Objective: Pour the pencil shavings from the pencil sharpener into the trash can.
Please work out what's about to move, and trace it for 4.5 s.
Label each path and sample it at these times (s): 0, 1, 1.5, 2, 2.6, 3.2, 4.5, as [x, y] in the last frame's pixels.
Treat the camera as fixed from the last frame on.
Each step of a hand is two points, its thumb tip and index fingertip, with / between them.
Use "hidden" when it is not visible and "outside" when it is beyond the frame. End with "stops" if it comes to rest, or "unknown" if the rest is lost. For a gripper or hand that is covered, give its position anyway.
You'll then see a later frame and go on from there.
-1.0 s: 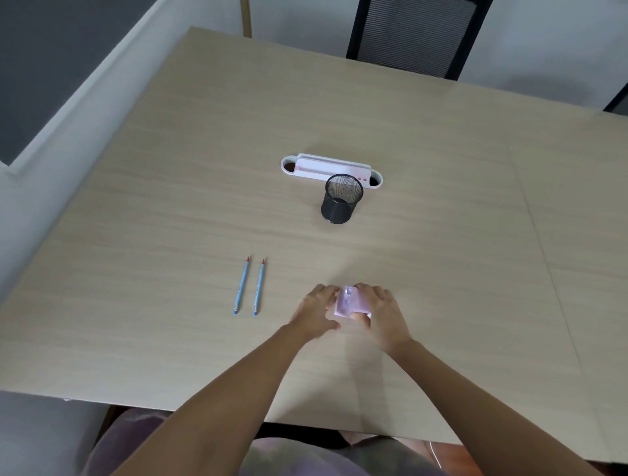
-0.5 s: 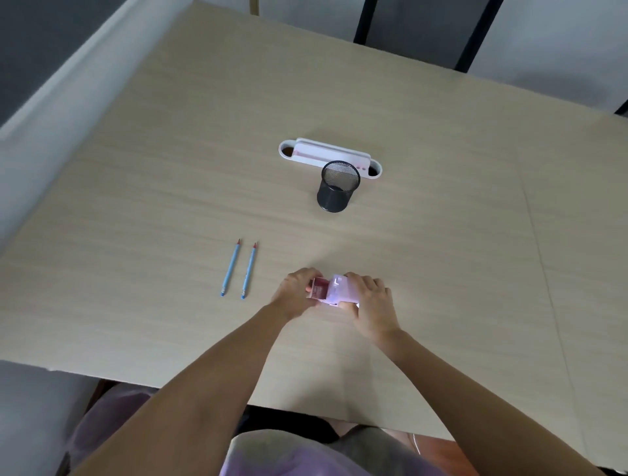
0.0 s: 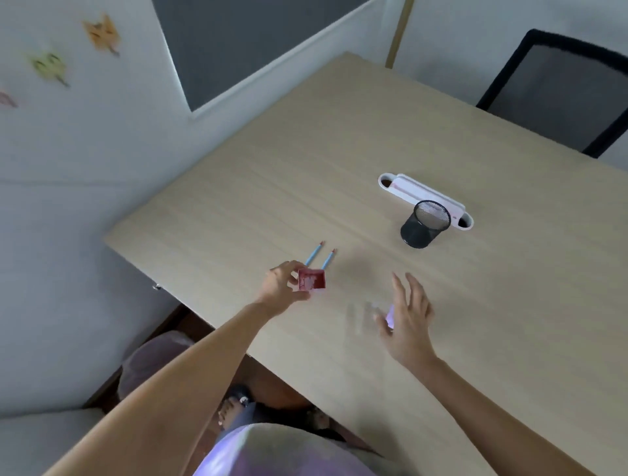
lilac pencil sharpener: [391, 317] hidden hidden hidden hidden hidden [404, 320]
pink shavings drawer: [311, 280] [99, 370] [113, 360] [119, 358] [115, 362] [88, 336] [377, 309]
left hand: [307, 299]/[305, 273] [107, 368]/[97, 380] [101, 356]/[108, 366] [107, 357]/[120, 366] [102, 365]/[121, 366] [94, 356]/[76, 340] [369, 322]/[374, 302]
right hand: [379, 314]/[395, 276] [166, 309]/[162, 275] [162, 309]/[161, 272] [163, 309]/[161, 271] [161, 312]/[161, 272] [147, 303]/[160, 268] [412, 327]/[412, 309]

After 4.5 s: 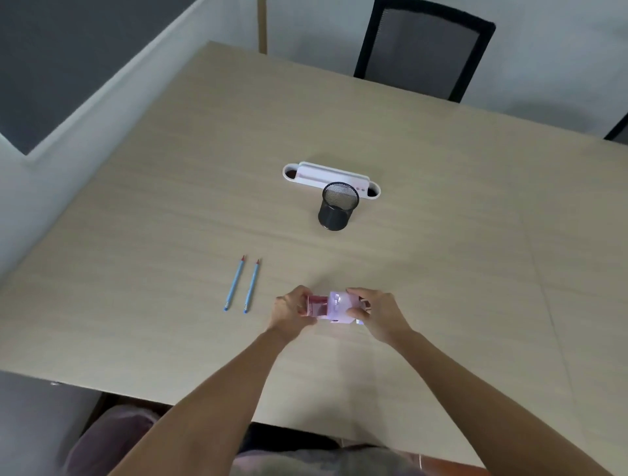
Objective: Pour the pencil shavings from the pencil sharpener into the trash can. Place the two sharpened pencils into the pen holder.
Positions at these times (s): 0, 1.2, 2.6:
blue pencil: [234, 283] [239, 269] [335, 199]
blue pencil: [252, 286] [252, 286] [344, 200]
left hand: [314, 323]/[312, 300] [243, 274]/[227, 273] [337, 194]/[329, 193]
right hand: [353, 313]/[348, 295] [294, 277]/[296, 276] [355, 196]/[352, 204]

